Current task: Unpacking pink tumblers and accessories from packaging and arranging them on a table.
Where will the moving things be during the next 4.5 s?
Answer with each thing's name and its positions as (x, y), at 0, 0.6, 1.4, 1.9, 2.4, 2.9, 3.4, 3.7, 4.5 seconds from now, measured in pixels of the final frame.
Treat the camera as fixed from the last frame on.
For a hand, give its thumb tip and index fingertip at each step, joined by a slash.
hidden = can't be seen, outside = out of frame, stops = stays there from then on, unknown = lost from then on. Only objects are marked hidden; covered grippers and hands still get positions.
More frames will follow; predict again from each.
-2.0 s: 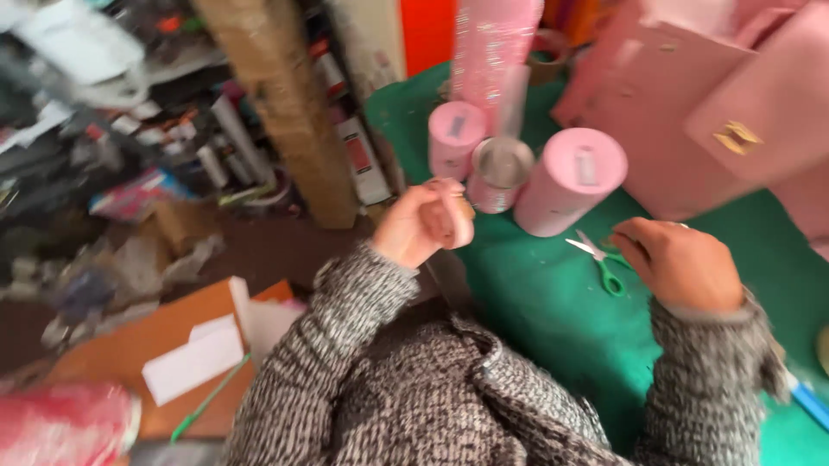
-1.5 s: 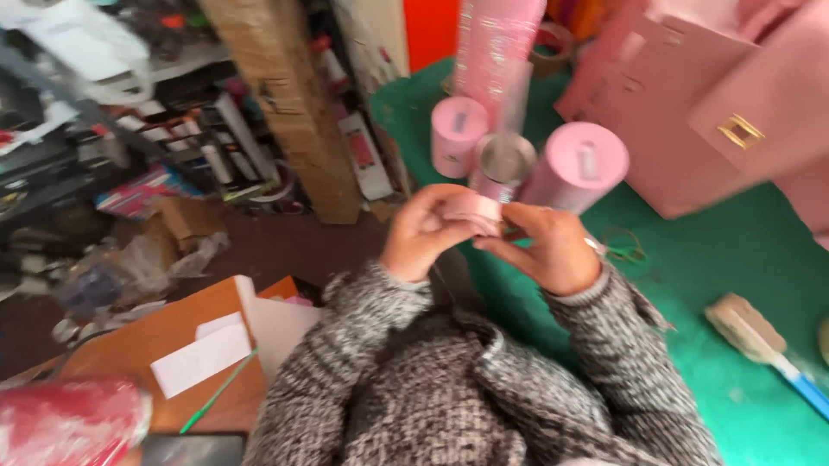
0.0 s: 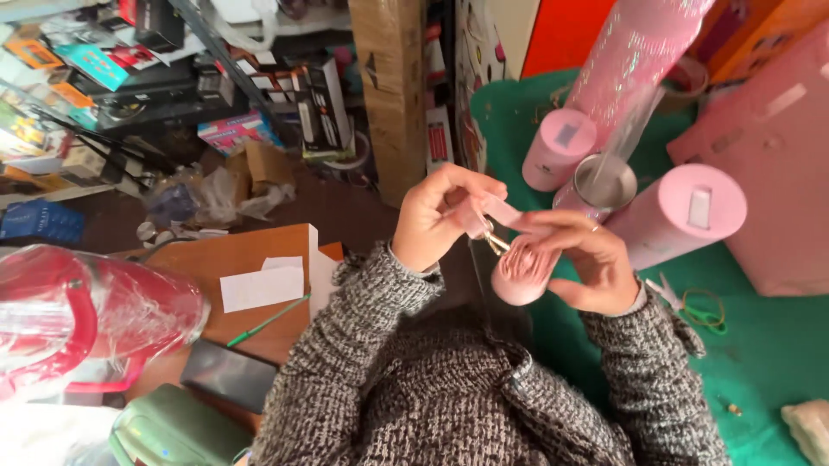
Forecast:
pink strap with gold clasps: (516, 259) (541, 265) (541, 268) (542, 262) (533, 251) (536, 248) (533, 241) (509, 237) (508, 243)
left hand: (479, 191)/(472, 190) (511, 321)/(543, 234) (524, 257)/(532, 238) (535, 279)/(533, 257) (518, 269)/(516, 240) (521, 256)/(517, 236) (515, 249)/(512, 232) (478, 232)/(472, 217) (483, 248)/(487, 219)
right hand: (549, 285)/(539, 251) (553, 232)/(560, 219) (559, 242)/(574, 242) (555, 274)/(554, 268) (536, 270)/(542, 240) (537, 262)/(543, 237) (535, 263)/(545, 223) (533, 261)/(531, 235) (514, 260)/(518, 226)

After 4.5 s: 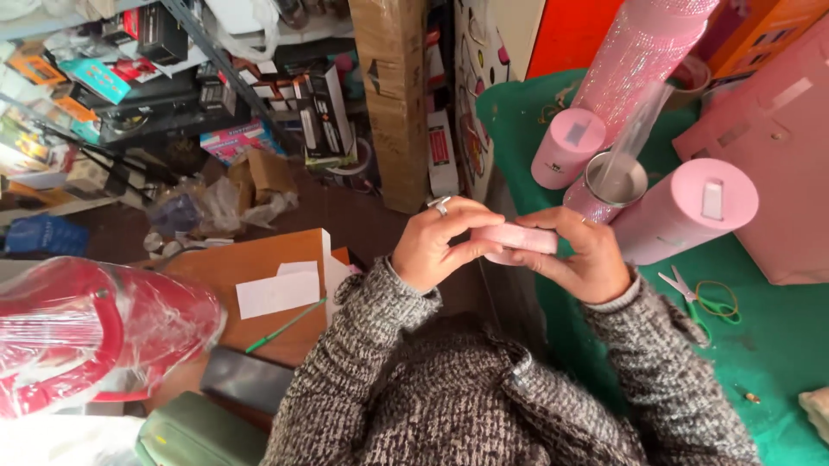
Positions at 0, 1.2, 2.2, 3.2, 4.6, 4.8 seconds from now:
pink strap with gold clasps: (517, 241) (510, 229) (511, 256) (509, 267) (486, 243) (490, 251)
left hand: (492, 245)/(496, 217) (469, 240)/(470, 236) (476, 249)/(481, 257) (498, 257)/(491, 254) (447, 234)/(431, 242) (478, 255)/(472, 239)
right hand: (523, 257)/(526, 224) (534, 245)/(526, 209) (519, 266)/(514, 237) (510, 242)/(507, 246) (552, 242)/(550, 265) (529, 250)/(521, 262)

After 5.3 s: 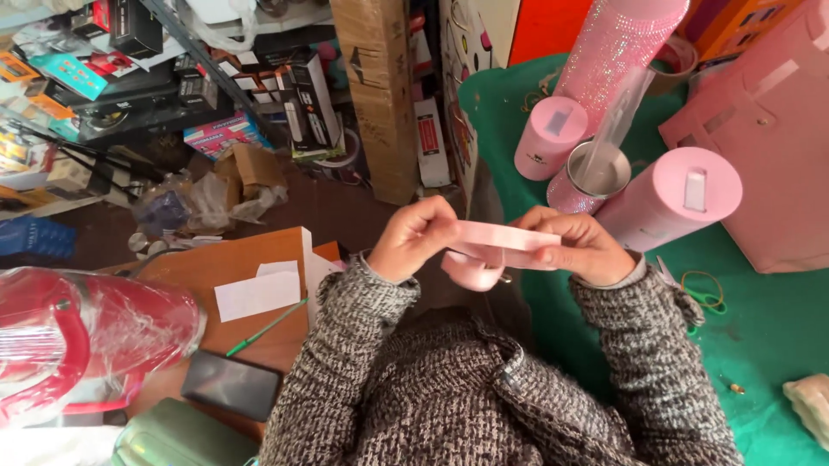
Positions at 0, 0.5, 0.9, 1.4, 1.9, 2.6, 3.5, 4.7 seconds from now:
pink strap with gold clasps: (490, 250) (498, 262) (492, 271) (491, 280) (495, 271) (521, 274) (486, 250) (496, 263)
left hand: (458, 233)/(451, 237) (483, 255)/(481, 255) (488, 254)/(480, 256) (470, 256)/(462, 269) (489, 277)/(480, 268) (505, 263)/(503, 263) (435, 247)/(425, 260) (482, 247)/(489, 251)
right hand: (545, 257)/(528, 257) (533, 250)/(519, 257) (525, 268)/(523, 281) (513, 277)/(516, 284) (513, 270)/(509, 248) (511, 279)/(512, 259) (598, 197)/(598, 189) (535, 241)/(511, 228)

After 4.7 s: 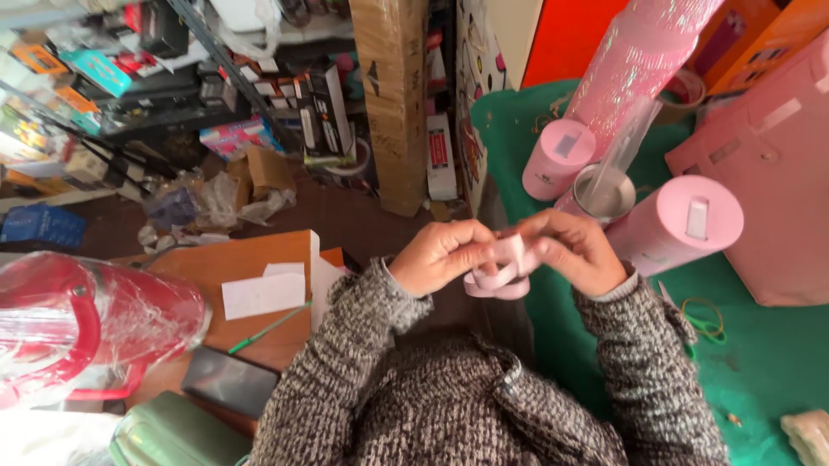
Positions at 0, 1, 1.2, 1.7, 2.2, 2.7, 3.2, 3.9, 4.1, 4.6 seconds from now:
pink strap with gold clasps: (501, 268) (471, 254) (463, 263) (507, 262) (489, 266) (484, 276) (492, 285) (481, 253) (481, 267) (488, 239)
left hand: (488, 252)/(495, 255) (461, 243)/(448, 244) (453, 255)/(438, 258) (502, 260)/(502, 261) (480, 269)/(476, 265) (485, 271)/(479, 269) (485, 272)/(492, 278) (481, 267)/(481, 251) (497, 263)/(482, 258) (472, 250)/(475, 239)
right hand: (541, 249)/(518, 235) (528, 223)/(534, 197) (534, 221)/(533, 196) (517, 249)/(521, 224) (512, 271)/(510, 237) (512, 290)/(507, 252) (507, 275)/(501, 243) (514, 262)/(514, 238) (499, 264)/(502, 233) (550, 238)/(551, 210)

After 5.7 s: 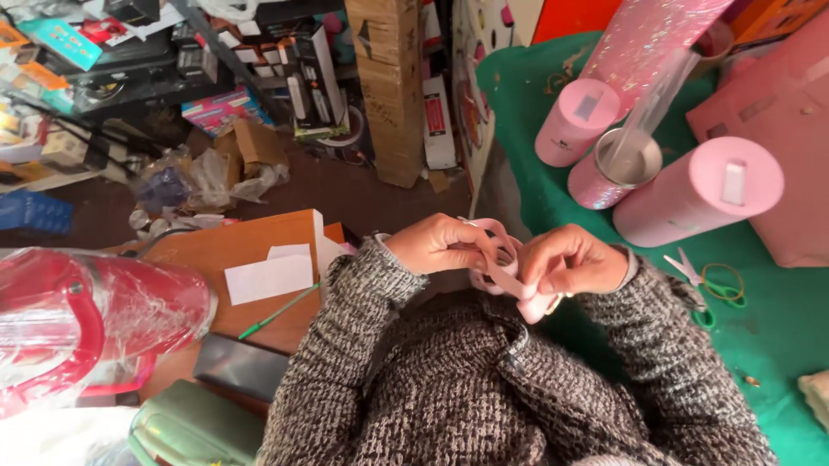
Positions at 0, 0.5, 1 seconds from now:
pink strap with gold clasps: (509, 272) (514, 254) (524, 208)
left hand: (486, 270)/(498, 264) (502, 241)/(494, 241) (496, 225)/(488, 231)
right hand: (551, 286)/(534, 289) (533, 250)/(532, 230) (508, 239)/(524, 222)

